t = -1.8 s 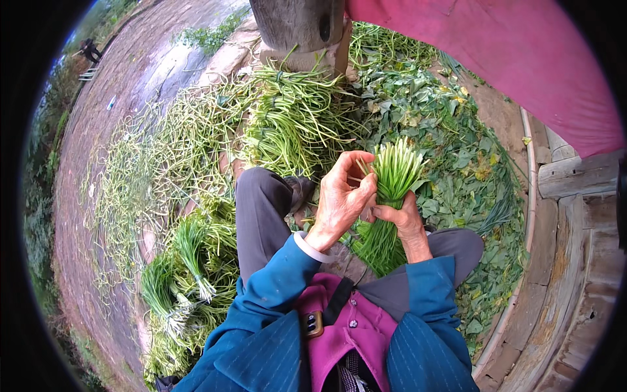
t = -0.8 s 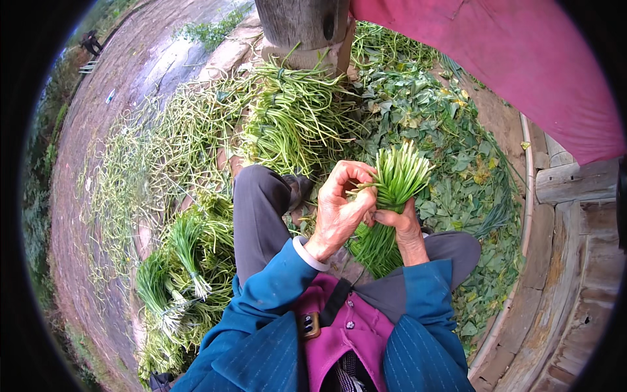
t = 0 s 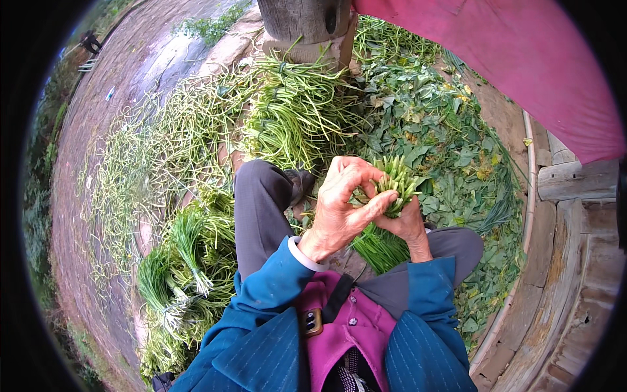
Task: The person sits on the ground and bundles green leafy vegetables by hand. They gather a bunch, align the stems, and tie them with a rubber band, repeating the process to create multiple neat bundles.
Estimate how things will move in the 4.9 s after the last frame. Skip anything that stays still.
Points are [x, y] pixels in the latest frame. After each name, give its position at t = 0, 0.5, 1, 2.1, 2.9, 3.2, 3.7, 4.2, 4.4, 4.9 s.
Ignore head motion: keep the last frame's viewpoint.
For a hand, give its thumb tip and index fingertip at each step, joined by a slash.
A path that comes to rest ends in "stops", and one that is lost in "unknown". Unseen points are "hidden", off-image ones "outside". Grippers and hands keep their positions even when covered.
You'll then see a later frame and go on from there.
left hand: [389, 197]/[381, 181] [382, 201]/[381, 193] [370, 197]/[380, 186] [383, 188]/[379, 186] [381, 187]/[380, 179] [379, 190]/[376, 182] [358, 167]/[350, 160] [369, 180]/[365, 171] [367, 179]/[361, 169] [337, 151]/[335, 157]
right hand: [371, 214]/[374, 188] [384, 211]/[386, 181] [380, 213]/[381, 184] [377, 210]/[376, 189] [375, 210]/[374, 189] [372, 209]/[373, 188] [372, 207]/[378, 184] [371, 208]/[377, 187] [371, 208]/[379, 184] [376, 200]/[389, 177]

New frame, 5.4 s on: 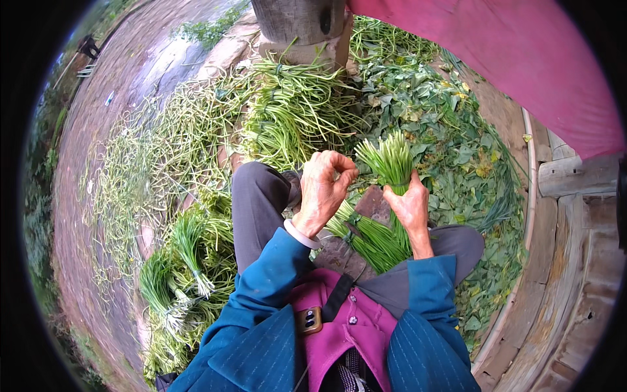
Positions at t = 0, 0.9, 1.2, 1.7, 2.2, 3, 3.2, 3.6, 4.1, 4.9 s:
tied bundle of green chives: [397, 180] [391, 179] [389, 177] [385, 177] [384, 176] stops
left hand: [355, 174]/[348, 160] [360, 164]/[356, 168] [363, 166]/[361, 152] [364, 176]/[367, 168] [360, 183]/[366, 171] [370, 183]/[369, 179] [372, 193]/[375, 185] [381, 194]/[376, 192] [377, 183]/[372, 182] [378, 180]/[374, 176]

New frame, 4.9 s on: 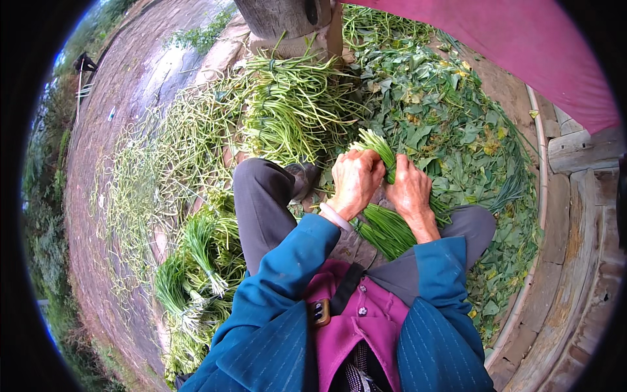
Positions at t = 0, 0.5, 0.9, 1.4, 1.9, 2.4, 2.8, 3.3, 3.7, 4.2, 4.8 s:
tied bundle of green chives: [384, 157] [385, 163] [393, 158] [415, 160] [419, 160] [410, 166] [408, 159] [392, 161] [406, 116] [417, 110] [408, 99]
left hand: [379, 164]/[375, 161] [359, 148]/[359, 148] [326, 127]/[334, 130] [355, 146]/[351, 126] [382, 162]/[373, 144] [382, 155]/[375, 150] [392, 172]/[389, 166] [346, 135]/[340, 124] [373, 88]/[375, 90] [394, 75]/[399, 79] [413, 101]/[413, 105]
right hand: [389, 179]/[399, 161] [384, 180]/[400, 158] [391, 174]/[408, 154] [401, 165]/[409, 152] [408, 162]/[408, 149] [399, 171]/[397, 155] [391, 171]/[402, 149] [389, 169]/[405, 144] [420, 122]/[421, 91] [426, 117]/[433, 87] [406, 118]/[424, 91]

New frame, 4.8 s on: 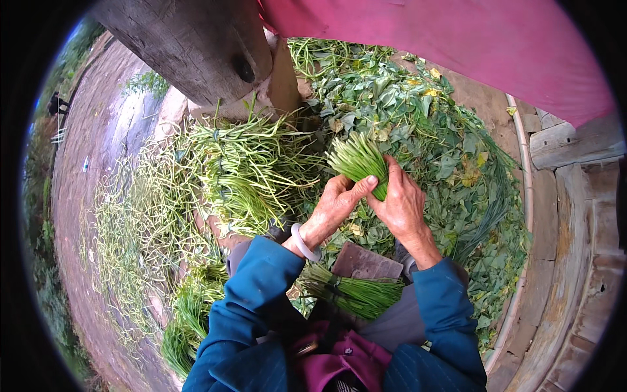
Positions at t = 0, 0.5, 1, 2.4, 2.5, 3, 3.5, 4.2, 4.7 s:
tied bundle of green chives: [370, 171] [368, 190] [376, 199] [410, 188] [412, 188] [403, 176] stops
left hand: [375, 182]/[377, 175] [357, 161]/[355, 167] [374, 177]/[371, 175] [370, 178]/[373, 182] [383, 196]/[384, 189] [379, 203]/[380, 179] [358, 177]/[351, 160] [374, 192]/[373, 183] [375, 194]/[375, 182]
right hand: [369, 193]/[389, 156] [409, 157]/[391, 160] [406, 181]/[381, 157] [449, 153]/[426, 146] [454, 154]/[429, 144] [450, 156]/[414, 142] [432, 157]/[424, 146] [419, 160]/[415, 150] [416, 161]/[414, 151]

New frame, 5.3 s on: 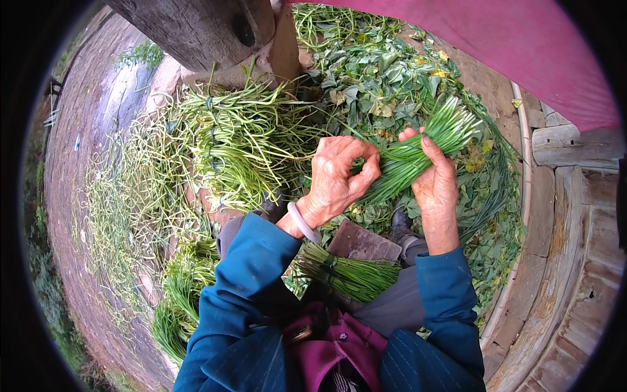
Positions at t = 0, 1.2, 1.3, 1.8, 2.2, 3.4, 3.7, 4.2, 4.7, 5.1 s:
tied bundle of green chives: [411, 157] [423, 156] [421, 156] [420, 157] [419, 158] [416, 159] [424, 160] [439, 160] [436, 158] [435, 156]
left hand: [370, 160]/[372, 157] [351, 134]/[356, 112] [369, 151]/[372, 140] [381, 166]/[384, 162] [380, 166]/[388, 158] [382, 171]/[387, 161] [366, 155]/[366, 146] [309, 124]/[324, 107] [352, 136]/[344, 136] [385, 170]/[389, 161]
right hand: [427, 140]/[423, 128] [446, 140]/[442, 127] [443, 139]/[439, 128] [441, 140]/[436, 128] [440, 140]/[434, 128] [433, 141]/[427, 130] [449, 138]/[442, 129] [479, 142]/[464, 128] [473, 141]/[464, 128] [462, 140]/[455, 126]

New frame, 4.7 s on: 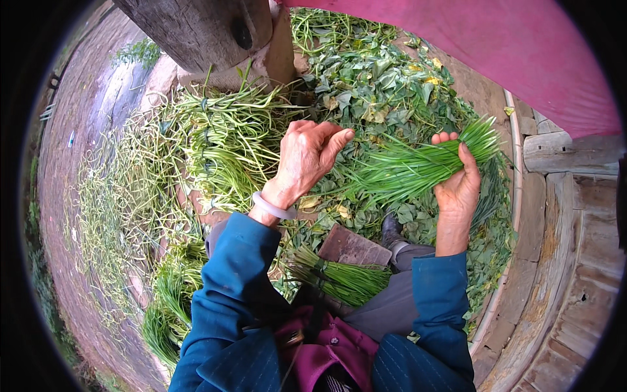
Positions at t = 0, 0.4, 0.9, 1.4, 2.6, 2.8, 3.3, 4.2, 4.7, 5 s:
tied bundle of green chives: [427, 165] [426, 162] [422, 163] [419, 163] [428, 166] [433, 165] [422, 160] [359, 157] [372, 164] [379, 166]
left hand: [344, 142]/[337, 141] [376, 175]/[381, 167] [374, 173]/[377, 167] [367, 173]/[372, 168] [312, 124]/[301, 119] [313, 128]/[312, 110] [358, 155]/[349, 127] [345, 121]/[363, 133] [362, 133]/[372, 138] [386, 176]/[374, 140]
right hand: [464, 147]/[455, 135] [453, 146]/[446, 133] [445, 146]/[441, 133] [441, 146]/[437, 134] [468, 150]/[460, 138] [472, 151]/[463, 137] [418, 151]/[419, 137] [421, 150]/[428, 138] [382, 154]/[378, 147] [385, 157]/[379, 150]

